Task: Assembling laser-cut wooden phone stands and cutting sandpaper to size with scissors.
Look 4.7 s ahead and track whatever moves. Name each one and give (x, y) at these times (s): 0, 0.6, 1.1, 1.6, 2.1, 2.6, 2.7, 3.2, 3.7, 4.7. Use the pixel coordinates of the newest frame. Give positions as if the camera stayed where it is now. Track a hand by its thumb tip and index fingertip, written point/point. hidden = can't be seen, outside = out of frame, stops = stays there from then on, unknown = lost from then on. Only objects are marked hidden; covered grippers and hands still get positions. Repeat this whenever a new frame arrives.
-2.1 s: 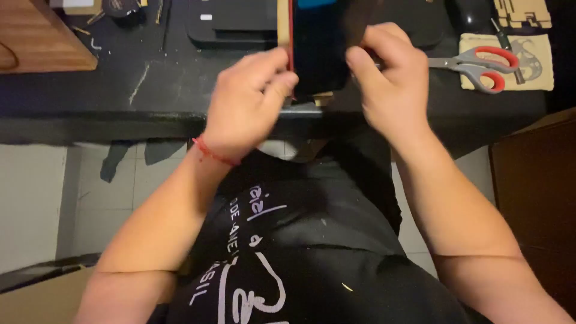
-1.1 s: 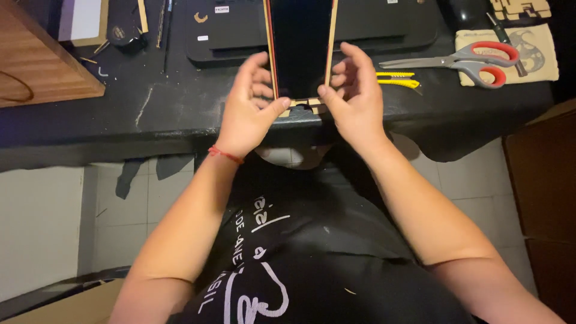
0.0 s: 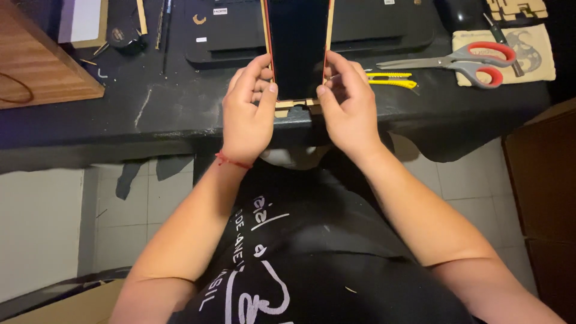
smartphone in red case: (298, 43) (360, 88) hidden hidden hidden hidden hidden hidden hidden hidden
large slotted wooden back panel: (329, 36) (329, 36) (295, 47) (301, 52) (280, 54) (292, 76) (291, 76) (259, 72) (247, 80) (298, 81)
small engraved wooden support piece: (297, 103) (297, 103) (298, 99) (304, 101) (298, 100) (313, 146) (309, 152) (296, 174) (390, 78) (312, 134)
left hand: (271, 86)/(271, 59) (303, 114)/(320, 110) (266, 92)/(263, 70) (283, 78)/(281, 90) (260, 76)/(279, 65) (279, 120)/(281, 114) (282, 125)/(280, 125) (247, 118)/(245, 120) (247, 115)/(250, 113) (288, 126)/(298, 118)
right hand: (322, 88)/(327, 54) (357, 114)/(368, 72) (429, 287)/(431, 270) (408, 215)/(400, 217) (411, 215)/(405, 210) (361, 165)/(371, 148) (327, 155)/(332, 138) (339, 194)/(332, 186) (417, 114)/(420, 114) (343, 175)/(333, 168)

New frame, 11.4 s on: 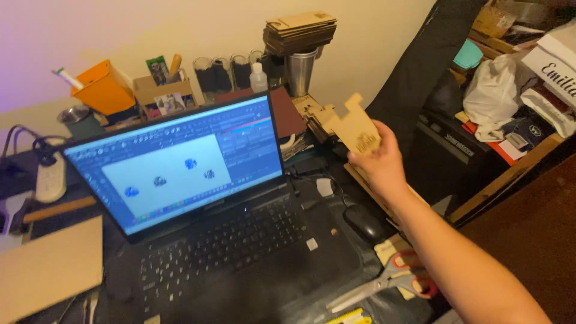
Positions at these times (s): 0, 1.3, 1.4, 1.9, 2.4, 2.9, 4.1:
small engraved wooden support piece: (355, 128) outside outside outside outside outside outside
left hand: outside/(254, 284) outside outside outside outside outside outside
right hand: (347, 155)/(371, 122) outside outside outside outside outside outside

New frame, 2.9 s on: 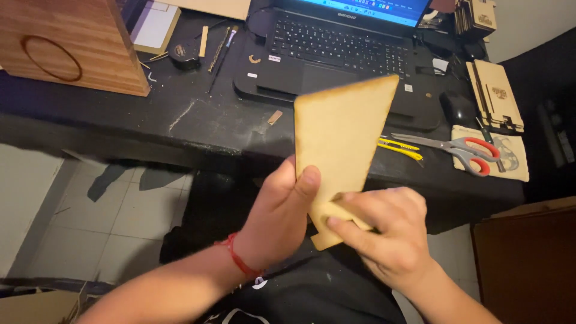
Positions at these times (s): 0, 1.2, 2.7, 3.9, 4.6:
large slotted wooden back panel: (340, 148) (388, 58) (326, 101) stops
small engraved wooden support piece: (337, 225) (357, 117) (315, 143) stops
left hand: (314, 170)/(332, 165) (332, 123)/(330, 90) (294, 149)/(297, 126) (305, 150)/(300, 131) (300, 152)/(299, 129)
right hand: (348, 234)/(328, 222) (358, 128)/(370, 104) (333, 154)/(333, 138) (328, 153)/(330, 139) (329, 156)/(332, 141)

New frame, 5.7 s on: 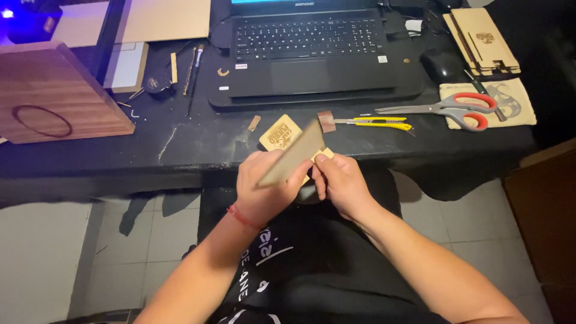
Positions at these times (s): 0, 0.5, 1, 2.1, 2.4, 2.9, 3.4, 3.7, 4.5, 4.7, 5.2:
large slotted wooden back panel: (292, 157) (179, 124) (191, 139) (200, 163) (210, 161) (229, 155) (237, 150) (244, 149) (255, 141) (242, 149) (243, 159)
small engraved wooden support piece: (288, 140) (304, 169) (292, 135) (287, 139) stops
small reddish-brown sandpaper piece: (327, 121) (327, 121) (327, 121) (320, 117) (282, 169) (276, 176) (285, 172) (291, 168) (287, 181) (306, 163) (312, 165)
left hand: (312, 164)/(288, 161) (222, 136)/(196, 128) (225, 142)/(209, 131) (247, 178)/(241, 173) (261, 176)/(255, 181) (272, 180)/(264, 196) (277, 178)/(271, 197) (283, 177)/(275, 190) (281, 174)/(268, 199) (285, 177)/(272, 207) (274, 187)/(255, 206)
right hand: (319, 156)/(311, 178) (332, 166)/(334, 199) (314, 152)/(308, 170) (322, 123)/(324, 123) (295, 174)/(289, 176) (287, 190)/(282, 182) (295, 179)/(289, 173) (298, 175)/(295, 171) (296, 192)/(289, 188) (315, 166)/(312, 160) (322, 167)/(317, 154)

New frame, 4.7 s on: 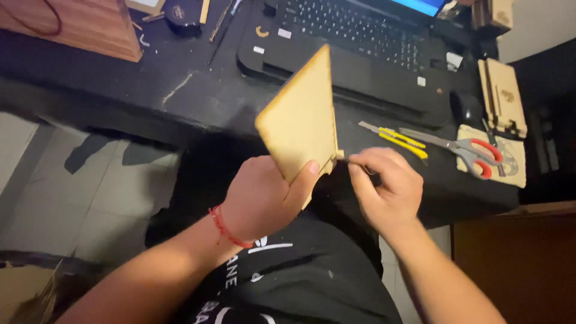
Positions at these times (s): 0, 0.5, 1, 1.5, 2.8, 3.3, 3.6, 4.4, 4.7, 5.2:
large slotted wooden back panel: (301, 124) (299, 135) (304, 132) (326, 175) (232, 121) stops
small reddish-brown sandpaper piece: (347, 160) (347, 164) (353, 175) (358, 185) (339, 209) (323, 212) (330, 216) (334, 202) (333, 202) (334, 208)
left hand: (323, 168)/(294, 194) (309, 175)/(276, 189) (311, 172)/(278, 196) (319, 210)/(329, 186) (321, 227)/(337, 218) (314, 210)/(321, 203) (323, 222)/(327, 213) (324, 207)/(333, 194) (325, 205)/(336, 195) (331, 210)/(340, 201)
right hand: (353, 166)/(352, 159) (354, 169)/(352, 153) (360, 183)/(363, 185) (360, 190)/(356, 188) (328, 208)/(338, 207) (332, 219)/(320, 216) (322, 217)/(320, 201) (329, 210)/(324, 195) (337, 203)/(325, 199) (339, 198)/(330, 205)

